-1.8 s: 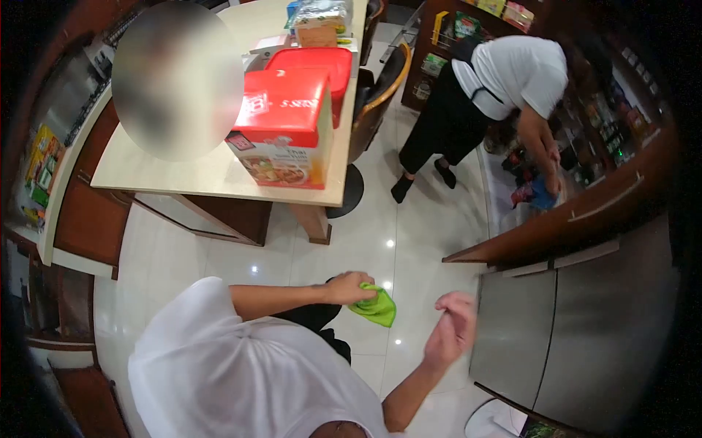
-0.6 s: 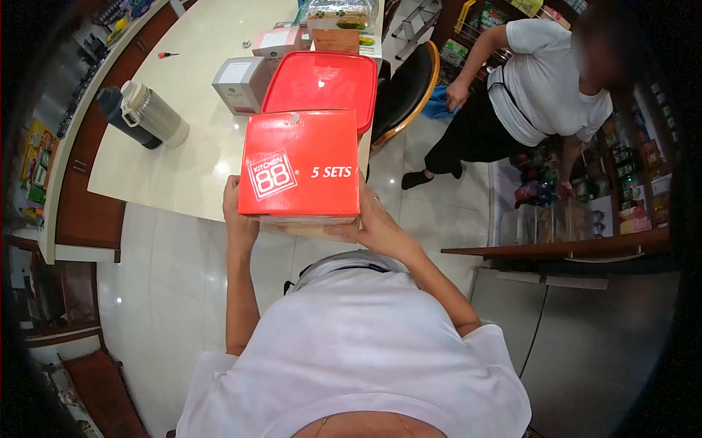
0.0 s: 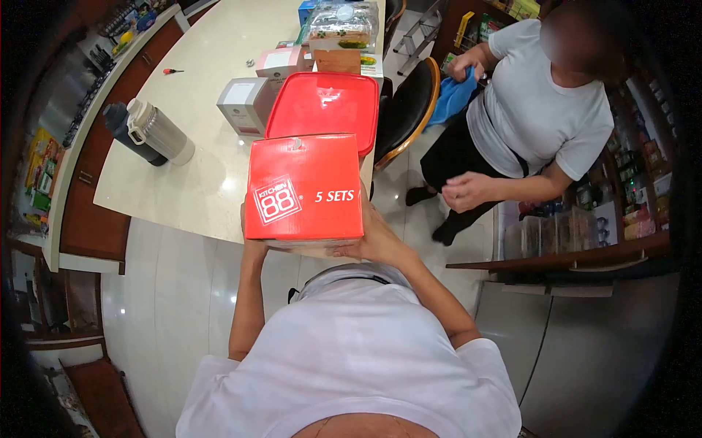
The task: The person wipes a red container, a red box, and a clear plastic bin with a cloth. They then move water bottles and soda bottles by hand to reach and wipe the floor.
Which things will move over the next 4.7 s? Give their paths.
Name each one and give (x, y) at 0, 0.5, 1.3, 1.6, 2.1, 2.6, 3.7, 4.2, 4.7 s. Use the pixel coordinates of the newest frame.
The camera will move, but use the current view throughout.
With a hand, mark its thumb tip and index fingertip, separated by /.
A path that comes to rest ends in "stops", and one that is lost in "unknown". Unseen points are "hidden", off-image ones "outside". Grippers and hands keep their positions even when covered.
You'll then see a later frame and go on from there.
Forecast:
green cloth: hidden (244, 214) hidden hidden (242, 223) (238, 214) (488, 82) (423, 124) (443, 96)
left hand: (274, 210)/(263, 196) (259, 213)/(251, 200) (263, 212)/(254, 200) (259, 215)/(255, 201) (261, 211)/(257, 199) (252, 204)/(245, 209) (497, 88)/(493, 86) (432, 125)/(428, 130) (451, 100)/(447, 96)
right hand: (335, 252)/(359, 175) (381, 273)/(392, 231) (389, 291)/(401, 269) (376, 285)/(386, 260) (375, 280)/(387, 257) (400, 270)/(409, 249) (509, 213)/(507, 198) (532, 185)/(520, 186) (523, 106)/(521, 113)

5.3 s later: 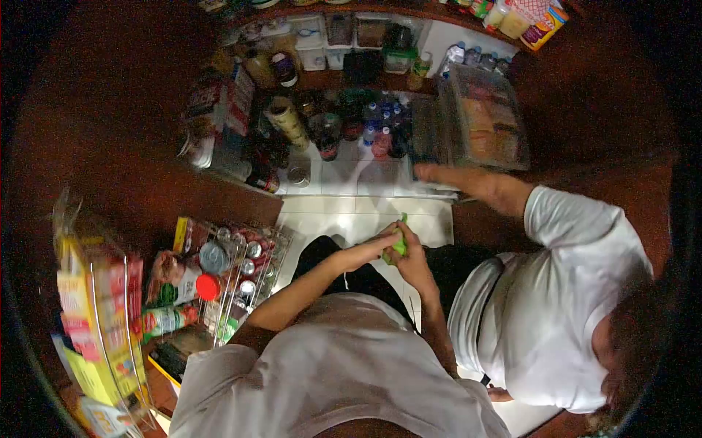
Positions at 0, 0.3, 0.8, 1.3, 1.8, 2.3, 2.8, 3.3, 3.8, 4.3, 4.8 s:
green cloth: (396, 244) (413, 196) (423, 159) (425, 147) (425, 148) stops
dark bottle with green cap: (400, 140) (400, 140) (400, 140) (400, 140) (400, 140) (402, 138) (403, 176) (432, 226) (434, 219) stops
pink soda bottle with white cap: (382, 143) (382, 143) (382, 143) (381, 133) (387, 131) (377, 138) (375, 141) (387, 155) (409, 182) (420, 211) (424, 199)
left hand: (399, 232)/(400, 221) (346, 180)/(348, 183) (378, 133)/(374, 128) (385, 133)/(375, 119) (392, 129)/(385, 116) (385, 129)/(383, 125) (389, 135)/(386, 129) (393, 149)/(396, 143) (414, 182)/(419, 176) (406, 180)/(412, 172) (397, 162)/(393, 156)
right hand: (388, 248)/(407, 216) (411, 197)/(425, 184) (431, 152)/(431, 153) (420, 160)/(428, 146) (420, 152)/(433, 142) (400, 128)/(409, 122) (404, 177)/(414, 172) (438, 226)/(444, 232) (406, 188)/(425, 176) (414, 207)/(433, 212) (428, 175)/(433, 171)

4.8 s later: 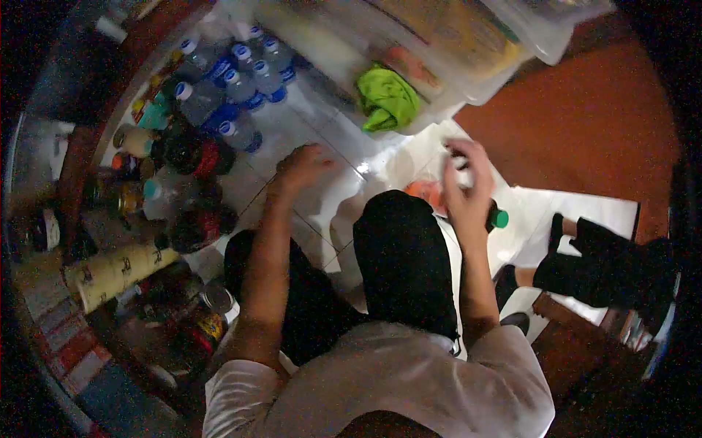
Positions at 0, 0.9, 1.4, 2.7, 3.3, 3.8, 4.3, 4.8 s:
green cloth: (387, 97) (368, 85) (385, 92) stops
large water bottle with blue label: (204, 106) (204, 106) (204, 106) (280, 153) (434, 239) (472, 247) (491, 244) (491, 244)
small water bottle with blue label: (240, 135) (243, 134) hidden (267, 189) (278, 183) (283, 176) (280, 192) (283, 197)
left hand: (338, 162)/(321, 151) (251, 128)/(229, 120) (275, 141)/(263, 133) (265, 192)/(251, 181) (284, 181)/(271, 168) (289, 173)/(281, 160) (278, 196)/(268, 180) (287, 197)/(275, 182)
right hand: (447, 160)/(453, 142) (368, 101)/(390, 75) (209, 163)/(187, 135) (304, 183)/(304, 162) (451, 250)/(456, 242) (498, 249)/(497, 250) (385, 227)/(374, 174) (235, 70)/(228, 37)

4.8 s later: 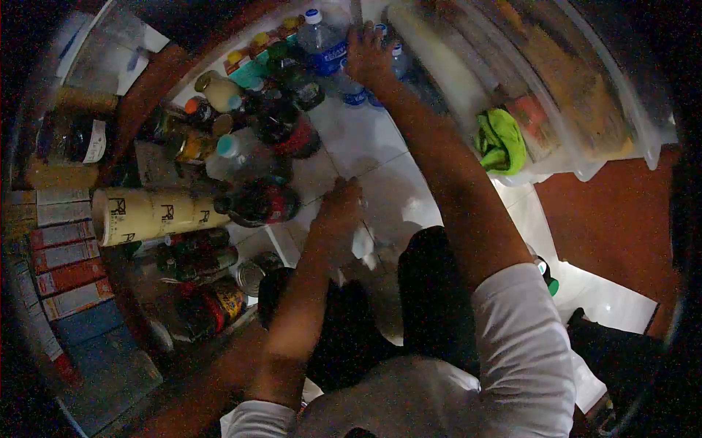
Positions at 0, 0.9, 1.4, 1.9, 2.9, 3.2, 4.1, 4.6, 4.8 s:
small water bottle with blue label: (355, 201) (367, 203) (360, 187) hidden hidden hidden hidden hidden hidden
small water bottle with blue label: (351, 84) (353, 95) (473, 203) (498, 200) (498, 206) stops
small water bottle with blue label: (378, 90) (378, 90) (378, 90) (378, 90) (459, 217) (481, 224) (475, 210) stops
small water bottle with blue label: (366, 57) (366, 57) (366, 57) (366, 57) (366, 57) (366, 57) (395, 133) (465, 256) hidden
right hand: (349, 57)/(353, 22) (339, 97)/(344, 75) (481, 192)/(493, 185) (501, 203)/(515, 192) (459, 210)/(473, 198) (492, 227)/(500, 214) (410, 144)/(413, 130) (463, 260)/(467, 250) (465, 243)/(465, 229)

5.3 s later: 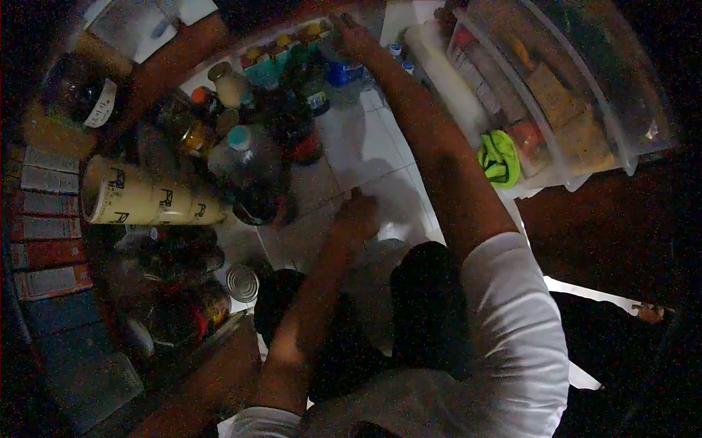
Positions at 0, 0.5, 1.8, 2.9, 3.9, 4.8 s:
large water bottle with blue label: (342, 61) (355, 108) (508, 282) (470, 301) stops
small water bottle with blue label: hidden hidden (327, 195) (404, 198) (444, 242) (444, 242)
small water bottle with blue label: (407, 68) (407, 68) (407, 68) (407, 68) (407, 68) (503, 227)
left hand: (373, 220)/(372, 204) (343, 196)/(342, 179) (338, 188)/(332, 180) (421, 194)/(430, 181) (384, 178)/(382, 172) (365, 165)/(355, 155)
right hand: (333, 39)/(330, 16) (358, 142)/(362, 111) (539, 320)/(562, 319) (437, 224)/(459, 195) (400, 142)/(406, 112) (539, 245)/(550, 235)

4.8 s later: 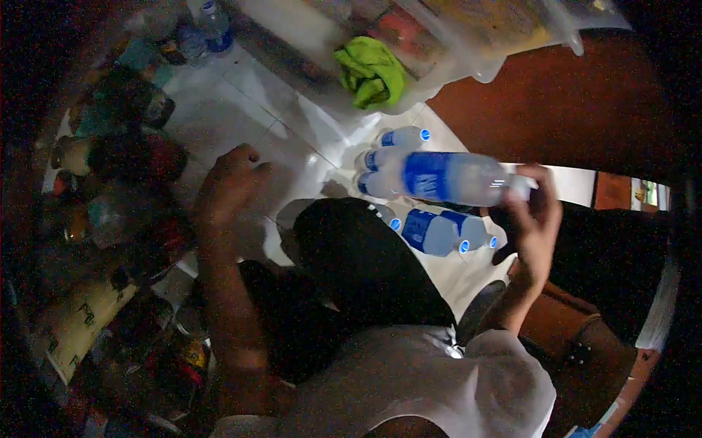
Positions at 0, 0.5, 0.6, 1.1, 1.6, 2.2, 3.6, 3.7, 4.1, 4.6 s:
small water bottle with blue label: (455, 178) (443, 146) (437, 151) hidden hidden (449, 152) stops
small water bottle with blue label: (215, 26) (215, 26) (215, 26) (215, 26) (230, 53) (564, 208) (439, 134) (440, 133) (444, 128) (448, 123)
mini bluish water bottle: (192, 43) (192, 43) (192, 43) (192, 43) (192, 43) (192, 43) (192, 43) (192, 43) (197, 47) (286, 121)
left hand: (264, 164)/(249, 156) (286, 157)/(268, 146) (293, 156)/(276, 149) (314, 160)/(303, 150) (286, 173)/(271, 166) (259, 173)/(274, 163) (281, 163)/(270, 150) (285, 164)/(275, 151) (314, 190)/(307, 179) (264, 183)/(250, 185)
right hand: (503, 187)/(513, 171) (456, 143)/(460, 132) (444, 148)/(448, 140) (240, 75)/(238, 56) (232, 64)/(230, 47) (597, 252)/(607, 239) (442, 169)/(434, 144) (395, 178)/(380, 145) (191, 37)/(178, 19) (312, 121)/(292, 111)

